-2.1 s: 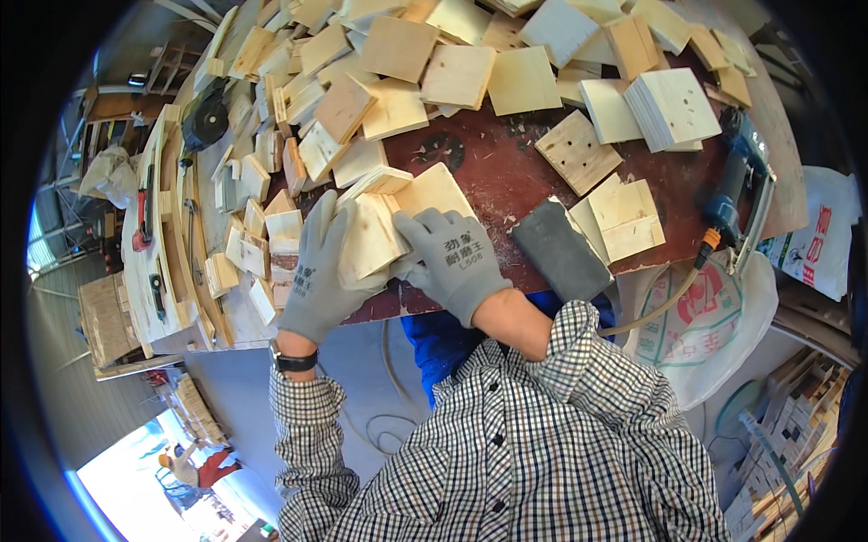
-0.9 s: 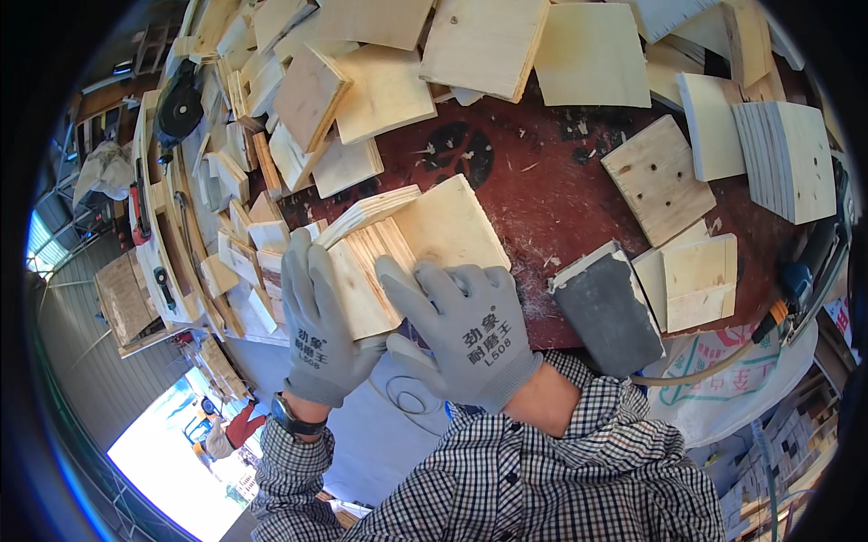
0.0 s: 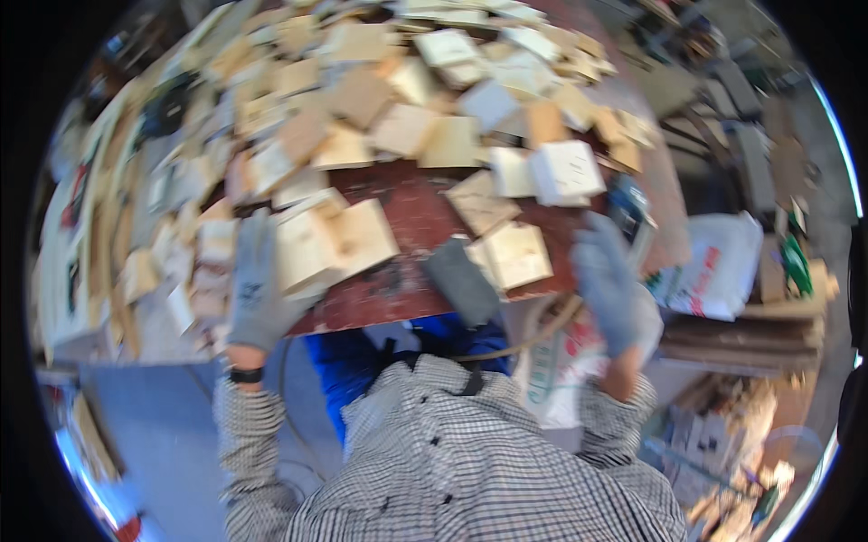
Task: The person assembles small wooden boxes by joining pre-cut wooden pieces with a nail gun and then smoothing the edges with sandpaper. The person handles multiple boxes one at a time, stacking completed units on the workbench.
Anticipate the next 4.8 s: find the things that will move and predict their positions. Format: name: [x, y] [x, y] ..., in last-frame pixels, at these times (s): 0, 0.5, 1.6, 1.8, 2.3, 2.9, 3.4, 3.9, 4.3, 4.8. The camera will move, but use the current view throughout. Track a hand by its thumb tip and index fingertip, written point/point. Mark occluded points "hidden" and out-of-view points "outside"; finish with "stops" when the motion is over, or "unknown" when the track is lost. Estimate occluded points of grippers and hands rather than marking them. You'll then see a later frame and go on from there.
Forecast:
stacked plywood block: [306, 253] [309, 241] [312, 239] [312, 236] [309, 244] [312, 237] [312, 241] [307, 244] [310, 244] [298, 243]
blue pneumatic nail gun: [629, 217] [629, 217] [634, 228] [635, 229] [694, 241] [331, 232] [345, 217] [344, 200] [338, 200] [307, 238]
left hand: [321, 282]/[270, 217] [322, 272]/[303, 243] [319, 272]/[298, 241] [328, 271]/[304, 241] [328, 273]/[301, 246] [336, 272]/[308, 242] [337, 270]/[305, 244] [328, 264]/[263, 247] [334, 266]/[274, 248] [333, 263]/[272, 245]
right hand: [584, 256]/[584, 229] [337, 259]/[346, 221] [604, 235]/[633, 230] [612, 232]/[645, 224] [686, 255]/[679, 243] [338, 247]/[360, 242] [347, 227]/[359, 219] [348, 224]/[359, 213] [347, 226]/[358, 218] [310, 264]/[322, 241]

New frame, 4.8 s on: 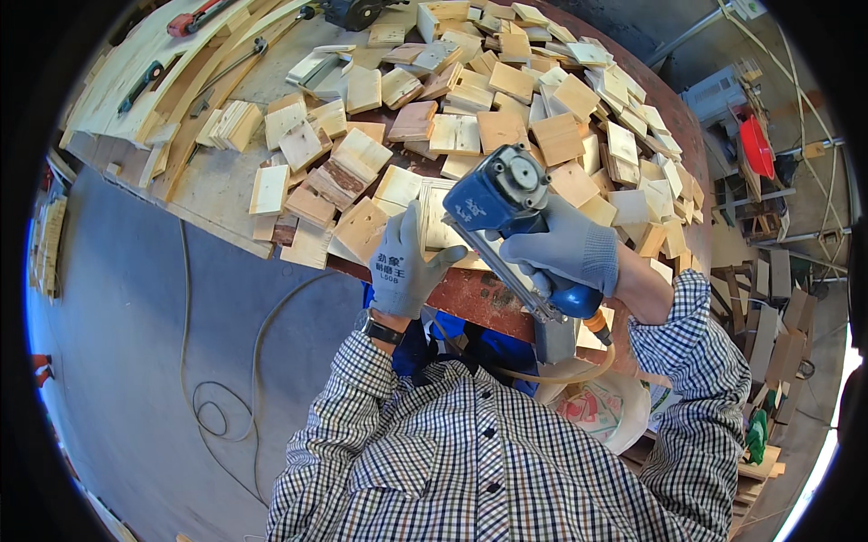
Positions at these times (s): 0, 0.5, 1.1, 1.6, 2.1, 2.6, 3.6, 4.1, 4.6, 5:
stacked plywood block: [442, 217] [442, 216] [442, 219] [442, 215] [459, 221] [438, 218] [466, 255] [550, 333] [530, 369] [510, 311]
blue pneumatic nail gun: [513, 228] [504, 238] [504, 245] [507, 253] [690, 350] [653, 331] [657, 342] stops
dark sandpaper block: [555, 339] [555, 339] [555, 339] [555, 339] [555, 339] [555, 339] [553, 309] [553, 280] [592, 292] [526, 345]
left hand: [465, 252]/[414, 203] [455, 257]/[420, 206] [457, 261]/[420, 207] [456, 254]/[412, 203] [465, 257]/[485, 220] [438, 262]/[453, 248] [465, 284]/[460, 208] [549, 371]/[554, 346] [525, 401]/[529, 310] [514, 354]/[466, 272]
right hand: [506, 250]/[495, 234] [495, 273]/[494, 244] [494, 276]/[485, 251] [491, 286]/[487, 271] [672, 356]/[682, 340] [642, 319]/[663, 330] [529, 330]/[571, 293] [527, 338]/[542, 314] [586, 334]/[574, 273] [511, 404]/[541, 331]

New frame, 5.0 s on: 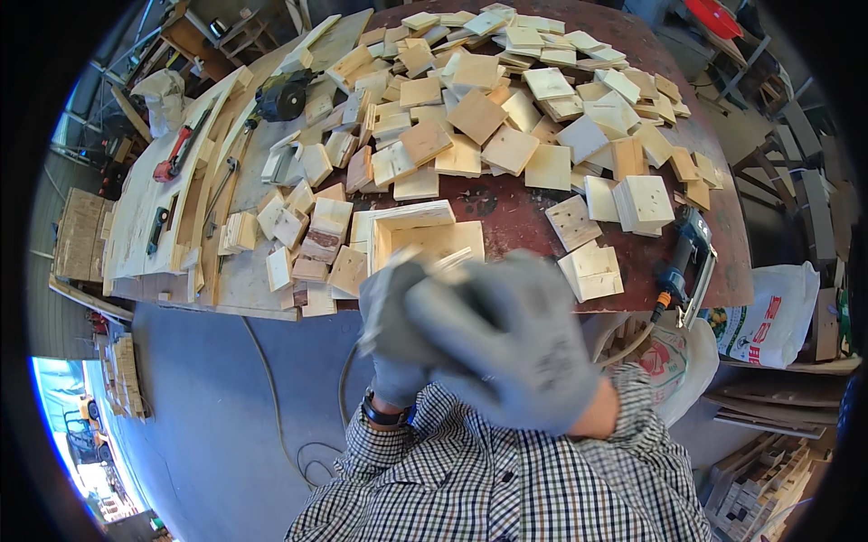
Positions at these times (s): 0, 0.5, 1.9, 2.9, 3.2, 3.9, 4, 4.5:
stacked plywood block: [441, 291] [408, 321] [396, 333] [402, 356] [421, 352] [458, 337] [432, 332] [389, 325]
dark sandpaper block: [414, 314] [440, 275] [424, 259] [494, 255] [498, 260] [498, 260] [498, 260] [513, 250]
left hand: [452, 328]/[395, 274] [454, 336]/[381, 280] [428, 375]/[393, 298] [419, 357]/[352, 310] [449, 356]/[371, 314] [475, 357]/[416, 294] [463, 355]/[389, 291] [432, 359]/[346, 290]
right hand: [451, 374]/[426, 298] [463, 335]/[452, 254] [462, 337]/[455, 231] [496, 257]/[500, 224] [468, 313]/[475, 310] [517, 293]/[529, 304] [579, 272]/[585, 277] [507, 272]/[527, 224]

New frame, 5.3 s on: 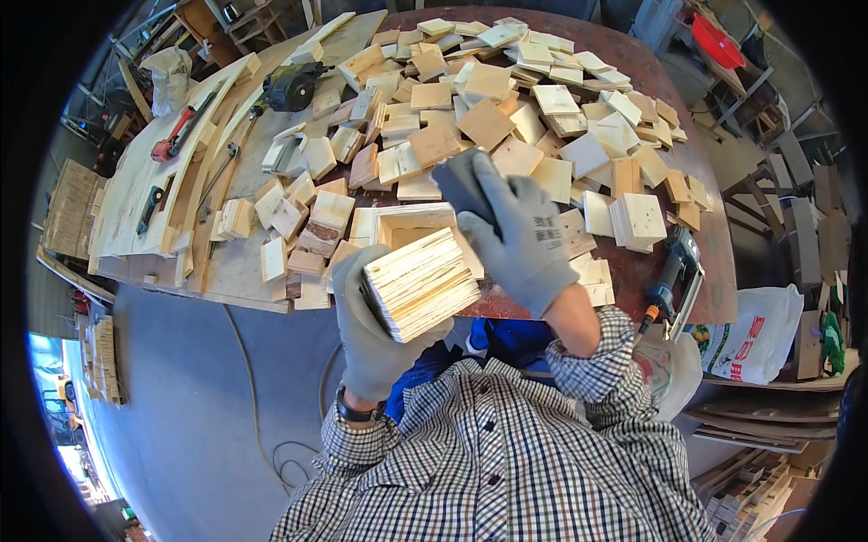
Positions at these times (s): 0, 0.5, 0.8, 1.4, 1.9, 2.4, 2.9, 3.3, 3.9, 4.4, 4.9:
stacked plywood block: [419, 285] [404, 305] [401, 321] [385, 320] [373, 304] [357, 286] [385, 285] [436, 280] [420, 287] [407, 296] [424, 326]
dark sandpaper block: [468, 190] [447, 202] [508, 221] [431, 230] [476, 248] [503, 254] [500, 264] [487, 273] [537, 270] [493, 243] [505, 255]
left hand: [452, 319]/[381, 254] [436, 338]/[370, 269] [430, 356]/[370, 283] [394, 363]/[366, 280] [329, 349]/[355, 287] [298, 322]/[337, 266] [374, 299]/[372, 259] [442, 325]/[376, 250] [451, 333]/[331, 255] [408, 347]/[363, 263] [454, 370]/[380, 278]
right hand: [467, 220]/[486, 158] [465, 259]/[448, 167] [509, 274]/[472, 217] [452, 286]/[422, 214] [476, 297]/[479, 221] [510, 293]/[515, 226] [501, 286]/[500, 227] [462, 310]/[483, 255] [550, 293]/[540, 248] [506, 298]/[499, 212] [517, 312]/[513, 217]

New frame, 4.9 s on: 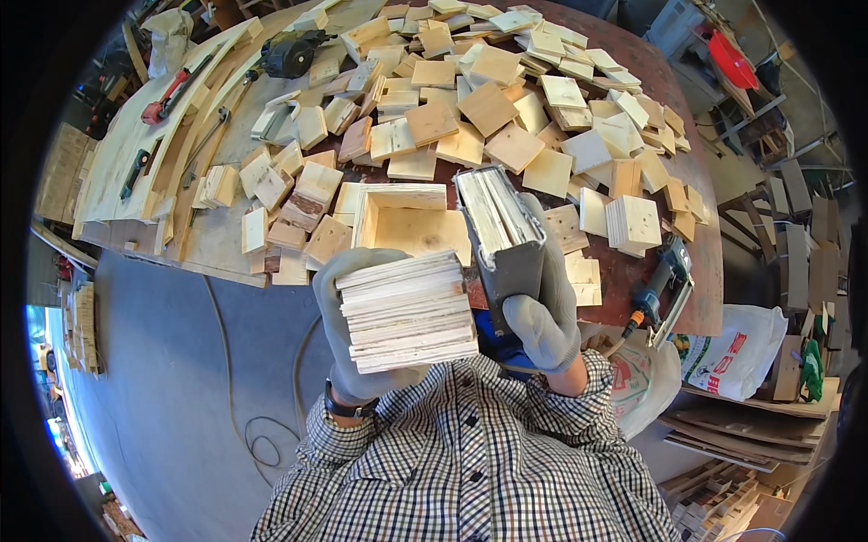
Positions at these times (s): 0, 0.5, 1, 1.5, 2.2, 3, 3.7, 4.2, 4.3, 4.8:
stacked plywood block: [407, 313] [387, 298] [392, 326] [401, 318] [359, 305] [407, 310] [408, 318] [399, 324] [394, 321] [402, 328]
dark sandpaper block: [500, 244] [478, 293] [461, 263] [476, 246] [428, 296] [423, 201] [491, 183] [497, 212] [474, 251] [468, 271]
left hand: [436, 362]/[364, 257] [390, 358]/[346, 257] [433, 374]/[337, 254] [439, 351]/[359, 262] [321, 351]/[338, 252] [350, 318]/[399, 265] [362, 350]/[393, 253] [400, 381]/[375, 262] [386, 378]/[368, 262] [380, 377]/[389, 257]
right hand: [509, 306]/[512, 204] [484, 320]/[476, 256] [475, 310]/[470, 224] [476, 312]/[486, 212] [436, 369]/[437, 271] [446, 262]/[420, 173] [492, 228]/[504, 150] [495, 257]/[487, 181] [493, 322]/[478, 223] [471, 339]/[497, 232]

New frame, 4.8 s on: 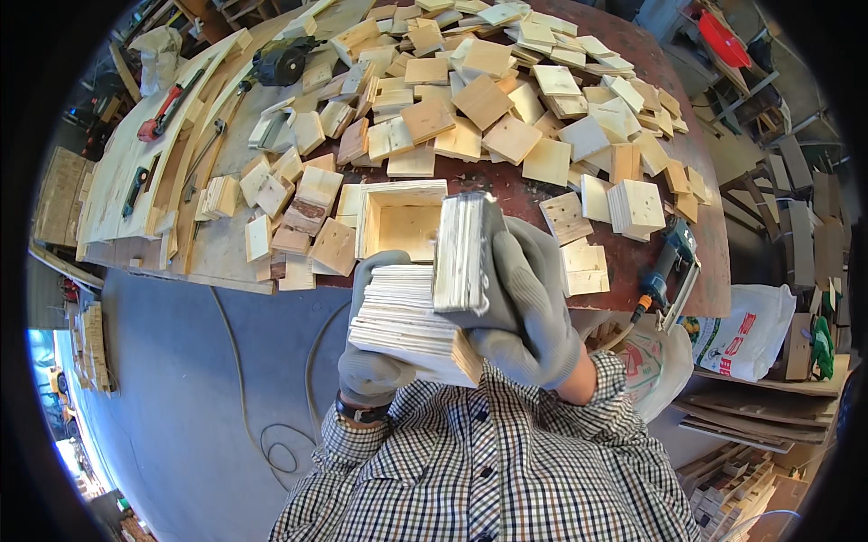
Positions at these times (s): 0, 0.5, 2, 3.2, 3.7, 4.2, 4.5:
stacked plywood block: [411, 322] [420, 314] [406, 304] [403, 305] [399, 302] [389, 299] [369, 304]
dark sandpaper block: [473, 260] [497, 223] [491, 193] [499, 236] [430, 228] [425, 233] [421, 271]
left hand: [391, 372]/[394, 253] [405, 362]/[396, 253] [433, 317]/[358, 281] [416, 347]/[414, 350] [397, 340]/[359, 253] [360, 322]/[371, 260] [351, 335]/[371, 259]
right hand: [481, 328]/[500, 219] [503, 269]/[516, 199] [486, 234]/[502, 165] [501, 276]/[492, 204] [452, 283]/[441, 188] [450, 288]/[445, 196] [439, 337]/[429, 236]

